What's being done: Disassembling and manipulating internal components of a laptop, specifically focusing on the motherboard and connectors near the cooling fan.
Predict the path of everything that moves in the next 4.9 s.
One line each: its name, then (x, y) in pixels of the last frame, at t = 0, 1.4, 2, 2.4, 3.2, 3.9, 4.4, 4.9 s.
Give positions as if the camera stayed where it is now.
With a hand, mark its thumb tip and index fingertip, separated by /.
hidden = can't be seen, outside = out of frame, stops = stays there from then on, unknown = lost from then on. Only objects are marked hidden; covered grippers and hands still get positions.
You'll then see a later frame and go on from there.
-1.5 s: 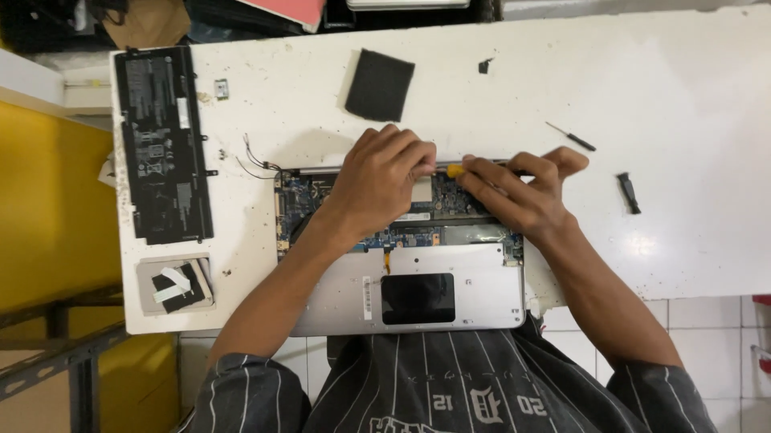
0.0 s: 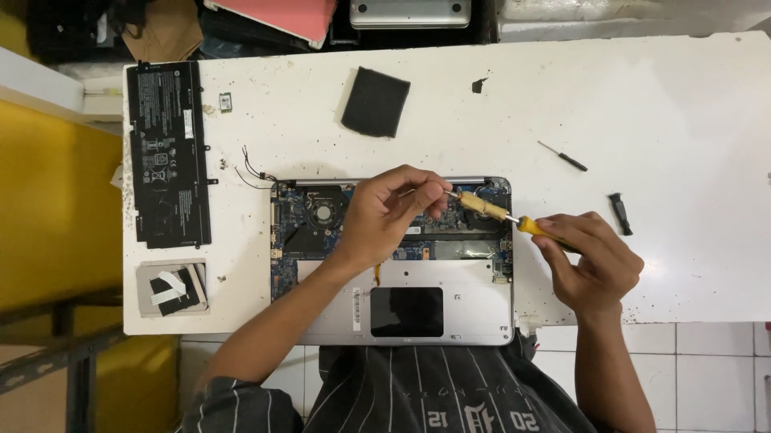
yellow and black screwdriver: (525, 225) (564, 230) (546, 226) (539, 226) (547, 226) (561, 237) (557, 252) (546, 243)
left hand: (437, 194)/(450, 190) (445, 226)/(465, 221) (442, 229)/(466, 222) (439, 231)/(468, 221) (452, 237)/(469, 225) (459, 228)/(464, 217) (464, 228)/(467, 224) (432, 225)/(470, 221)
right hand: (535, 232)/(548, 227) (557, 219)/(544, 208) (537, 218)/(527, 212) (529, 216)/(523, 214) (540, 223)/(535, 202) (563, 232)/(638, 245) (554, 252)/(554, 234) (541, 257)/(538, 220)

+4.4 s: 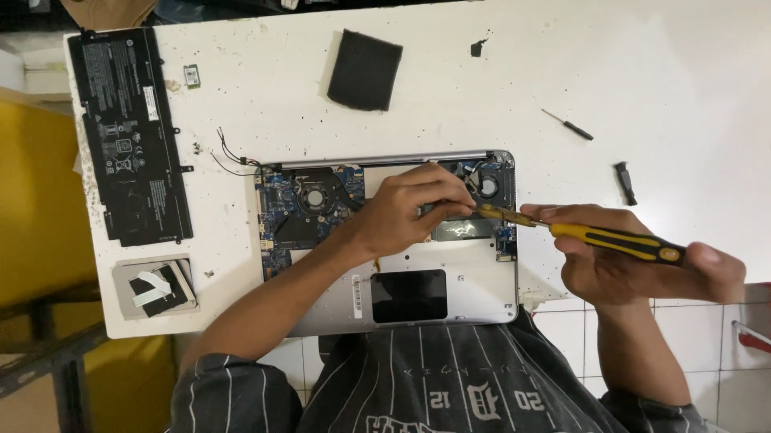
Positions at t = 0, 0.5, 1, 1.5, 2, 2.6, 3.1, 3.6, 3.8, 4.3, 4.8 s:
yellow and black screwdriver: (573, 232) (558, 221) (538, 213) (519, 206) (500, 206) (479, 209) (485, 211) (480, 211) (491, 209) (481, 209) (480, 211)
left hand: (471, 210)/(475, 206) (432, 204)/(473, 198) (430, 213)/(471, 196) (423, 209)/(472, 198) (420, 206)/(470, 198) (421, 207)/(467, 201) (419, 216)/(465, 200) (413, 210)/(465, 201) stops
right hand: (570, 232)/(569, 212) (552, 236)/(549, 197) (530, 215)/(522, 200) (530, 232)/(550, 196) (593, 213)/(524, 192) (539, 211)/(527, 205) (544, 216)/(534, 224) (582, 239)/(498, 203) (550, 205)/(544, 213) (577, 226)/(497, 207) (540, 232)/(520, 224)

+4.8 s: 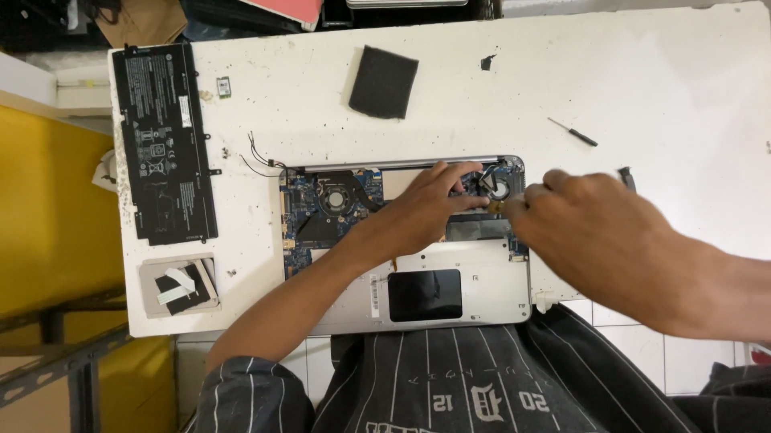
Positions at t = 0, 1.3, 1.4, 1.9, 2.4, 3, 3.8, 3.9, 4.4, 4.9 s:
yellow and black screwdriver: (500, 208) (502, 202) (506, 200) (503, 200) (501, 201) (534, 194) (503, 185) (503, 185) (519, 191) (519, 194)
left hand: (428, 212)/(485, 201) (420, 217)/(472, 206) (425, 220)/(473, 206) (436, 216)/(471, 208) (443, 214)/(474, 206) (470, 198)/(476, 179) (463, 183)/(466, 176) (463, 183)/(467, 174) (438, 155)/(445, 147) (443, 162)/(451, 153)
right hand: (558, 226)/(539, 219) (570, 195)/(564, 242) (571, 199)/(562, 239) (563, 202)/(515, 191) (565, 191)/(542, 201) (535, 208)/(538, 188) (520, 184)/(511, 189) (518, 188)/(510, 189) (518, 194)/(527, 191) (518, 198)/(529, 194)

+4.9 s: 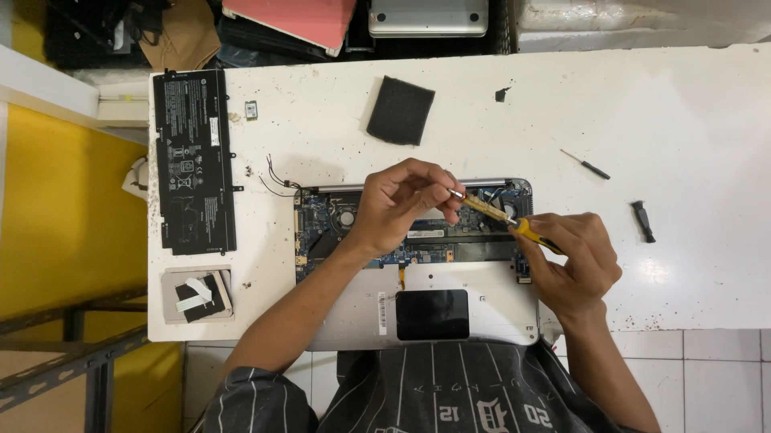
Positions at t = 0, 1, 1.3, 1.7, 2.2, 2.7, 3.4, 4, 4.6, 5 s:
yellow and black screwdriver: (519, 226) (616, 232) (652, 224) (681, 206) (639, 178) (614, 175) (578, 180) (549, 180) stops
left hand: (446, 193)/(455, 185) (525, 221)/(530, 215) (578, 222)/(586, 208) (537, 219)/(540, 203) (528, 234)/(529, 206) (520, 234)/(526, 204) (519, 236)/(523, 208) (523, 240)/(523, 200) stops
right hand: (520, 228)/(530, 226) (671, 232)/(680, 245) (686, 223)/(740, 218) (704, 191)/outside (618, 166)/(729, 156) (590, 168)/(691, 154) (572, 195)/(599, 173) (599, 178)/(575, 169) (609, 166)/(601, 188) (602, 186)/(562, 168)

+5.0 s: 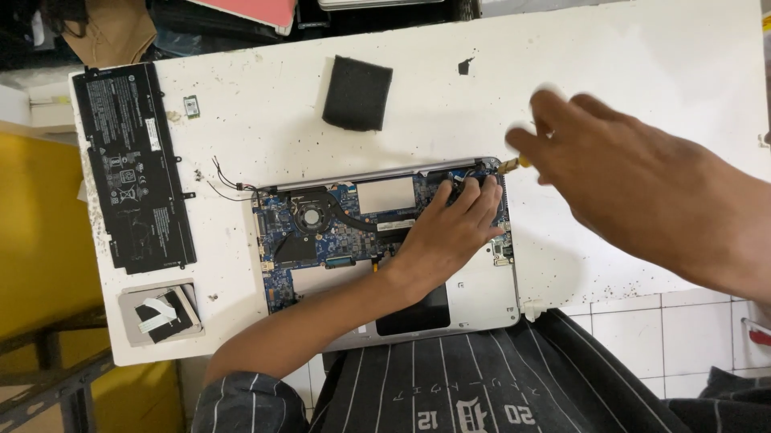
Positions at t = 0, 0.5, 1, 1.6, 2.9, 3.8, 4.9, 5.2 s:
yellow and black screwdriver: (520, 161) (523, 164) (531, 160) (526, 165) (539, 203) (524, 205) stops
left hand: (499, 228)/(497, 185) (477, 207)/(488, 170) (444, 210)/(448, 161) (448, 197)/(448, 165) (472, 205)/(468, 176) (469, 184)/(473, 181) (470, 213)/(471, 185) (472, 214)/(469, 188)
right hand: (576, 167)/(533, 150) (547, 157)/(552, 155) (551, 139)/(583, 177) (555, 134)/(574, 184) (536, 220)/(549, 206) (496, 206)/(492, 198) (493, 222)/(493, 215) (497, 204)/(499, 201)

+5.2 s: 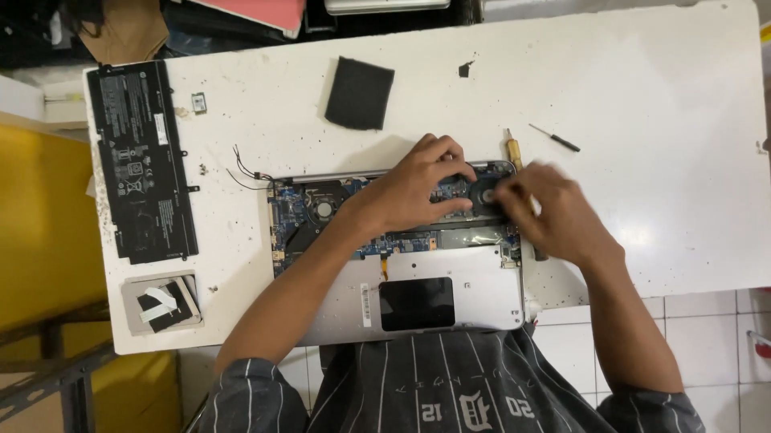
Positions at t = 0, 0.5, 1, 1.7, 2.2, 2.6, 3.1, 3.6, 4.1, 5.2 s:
left hand: (469, 206)/(467, 182) (466, 212)/(466, 184) (470, 208)/(460, 201) (459, 217)/(456, 215) (459, 222)/(457, 209) (461, 212)/(459, 206) (472, 214)/(459, 200) stops
right hand: (493, 197)/(496, 194) (488, 187)/(491, 182) (485, 202)/(484, 196) (492, 190)/(491, 183) (499, 188)/(494, 185) (482, 204)/(478, 199) (479, 201)/(480, 203) (481, 200)/(482, 196) (481, 203)/(489, 205) (510, 165)/(516, 172)

